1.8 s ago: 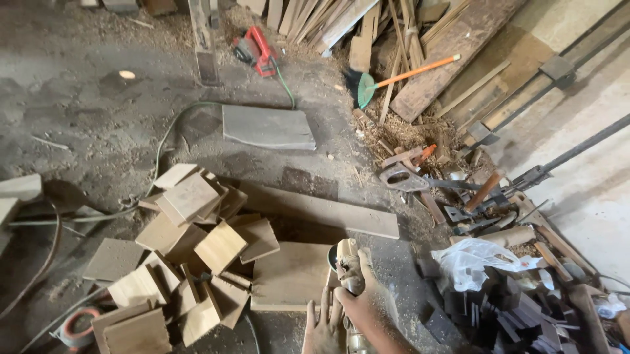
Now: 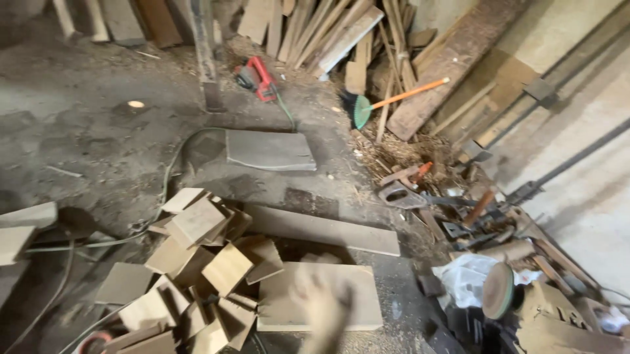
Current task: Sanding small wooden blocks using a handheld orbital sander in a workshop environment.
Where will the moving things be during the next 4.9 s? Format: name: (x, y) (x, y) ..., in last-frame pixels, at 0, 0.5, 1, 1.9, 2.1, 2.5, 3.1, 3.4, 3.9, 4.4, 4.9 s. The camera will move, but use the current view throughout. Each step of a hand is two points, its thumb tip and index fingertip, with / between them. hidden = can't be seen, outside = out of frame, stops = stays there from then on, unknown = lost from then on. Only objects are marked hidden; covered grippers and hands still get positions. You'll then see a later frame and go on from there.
handheld sander with round disc: hidden hidden (419, 276) (360, 285) (362, 289) (370, 275) (364, 276) (352, 281) (354, 286) (383, 270) (353, 279)
small square wooden block: (227, 268) (253, 251) (333, 282) (326, 288) (325, 290) (334, 286) (333, 287) (327, 290) (327, 292) (340, 285) (329, 289)
left hand: (337, 287)/(316, 269) (254, 268)/(247, 254) (323, 297)/(322, 284) (328, 291)/(330, 288) stops

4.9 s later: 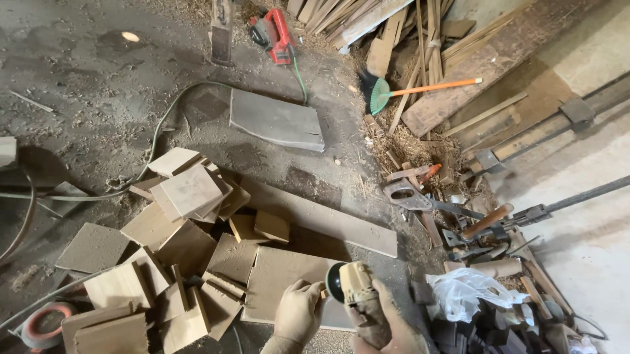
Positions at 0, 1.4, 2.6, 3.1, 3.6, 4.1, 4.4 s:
handheld sander with round disc: (357, 289) (384, 295) (385, 289) (367, 291) (411, 288) (393, 296) (376, 293)
small square wooden block: (325, 293) (337, 292) (340, 291) (331, 292) (343, 291) (345, 294) (337, 293)
left hand: (324, 295)/(326, 291) (332, 302)/(331, 290) (333, 297)/(333, 290) (330, 294)/(331, 291) (333, 302)/(329, 292) (338, 301)/(339, 291) (339, 299)/(337, 290)
right hand: (358, 343)/(371, 282) (382, 343)/(402, 287) (382, 336)/(402, 283) (369, 339)/(389, 280) (401, 330)/(432, 278) (394, 345)/(412, 283) (381, 346)/(393, 287)

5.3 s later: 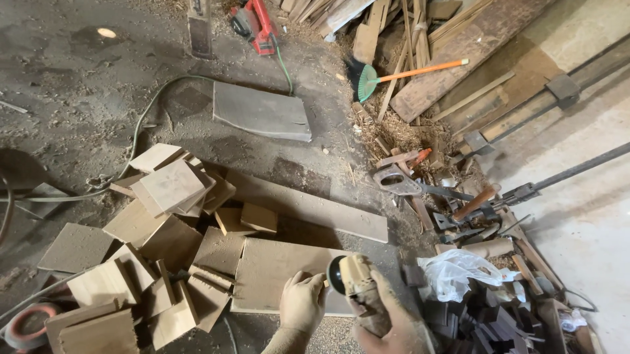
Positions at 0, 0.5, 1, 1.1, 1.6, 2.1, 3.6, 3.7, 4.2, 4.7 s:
handheld sander with round disc: (357, 281) (355, 282) (394, 275) (398, 275) (359, 283) (401, 278) (364, 281) (374, 280) (361, 280) (404, 276)
small square wooden block: (326, 283) (324, 284) (342, 280) (341, 280) (328, 285) (343, 282) (330, 283) (335, 281) (329, 283) (343, 278)
right hand: (360, 332)/(374, 268) (360, 333)/(376, 270) (388, 317)/(413, 261) (390, 318)/(416, 263) (363, 334)/(376, 273) (393, 318)/(421, 263) (368, 331)/(385, 269) (375, 329)/(391, 269) (366, 330)/(384, 267) (396, 317)/(419, 265)

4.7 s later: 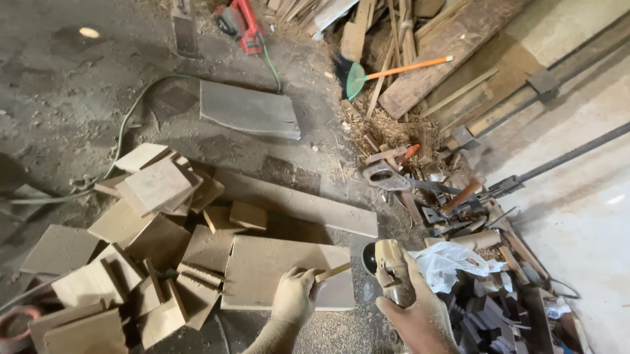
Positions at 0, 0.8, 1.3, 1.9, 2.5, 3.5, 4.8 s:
handheld sander with round disc: (390, 265) (343, 275) (387, 268) (377, 270) (345, 276) (423, 288) (422, 290)
small square wooden block: (333, 271) (316, 281) (331, 274) (328, 275) (316, 280) (329, 231) (319, 227)
left hand: (322, 282)/(318, 276) (320, 281)/(319, 279) (320, 285)/(317, 281) (322, 282)/(319, 276) (321, 282)/(318, 280) (328, 240)/(326, 231) (290, 229)/(314, 227)
right hand: (383, 305)/(404, 254) (349, 325)/(359, 266) (381, 309)/(405, 253) (373, 316)/(395, 257) (352, 328)/(361, 267) (414, 332)/(440, 277) (418, 334)/(440, 284)

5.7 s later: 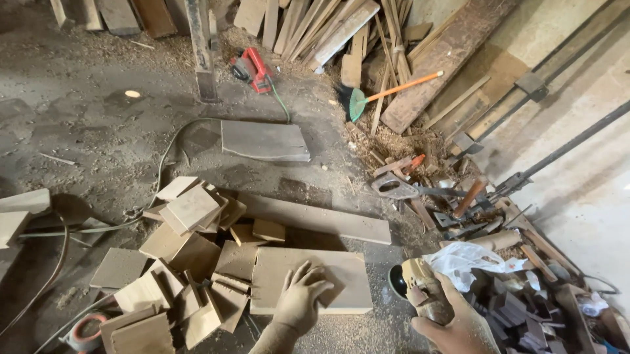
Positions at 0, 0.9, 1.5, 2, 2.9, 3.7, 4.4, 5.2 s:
handheld sander with round disc: (418, 284) (378, 275) (366, 268) (367, 278) (347, 275) (353, 272) (346, 284) (404, 289)
small square wooden block: (326, 285) (340, 291) (341, 291) (342, 291) (337, 295) (338, 292) (338, 301) (345, 285)
left hand: (320, 294)/(335, 287) (342, 314)/(329, 288) (349, 340)/(338, 299) (338, 325)/(343, 303) (343, 331)/(343, 306) (337, 329)/(342, 308) (346, 336)/(339, 314) (345, 299)/(326, 274)
right hand: (418, 325)/(436, 277) (377, 313)/(398, 265) (368, 304)/(380, 260) (368, 314)/(381, 271) (350, 315)/(362, 264) (353, 309)/(370, 262) (353, 323)/(362, 274) (401, 327)/(419, 284)

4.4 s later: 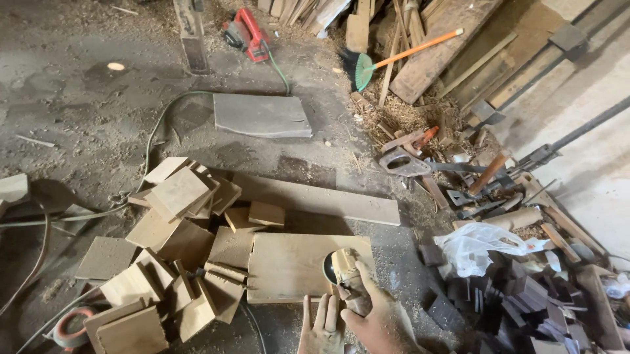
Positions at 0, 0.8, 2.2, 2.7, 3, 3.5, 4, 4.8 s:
handheld sander with round disc: (346, 272) (409, 278) (382, 266) (370, 263) (353, 263) (360, 261) (347, 261) (409, 274)
small square wooden block: (340, 286) (346, 271) (341, 271) (343, 272) (339, 275) (340, 273) (337, 277) (350, 272)
left hand: (347, 322)/(340, 300) (346, 284)/(327, 259) (372, 326)/(347, 285) (368, 334)/(347, 288) (359, 325)/(349, 293) (348, 313)/(349, 292) (351, 318)/(348, 295) (357, 301)/(344, 290)
right hand: (353, 314)/(364, 262) (404, 319)/(426, 273) (376, 304)/(398, 260) (369, 302)/(387, 254) (353, 300)/(370, 250) (360, 298)/(380, 249) (348, 297)/(364, 247) (400, 312)/(425, 267)

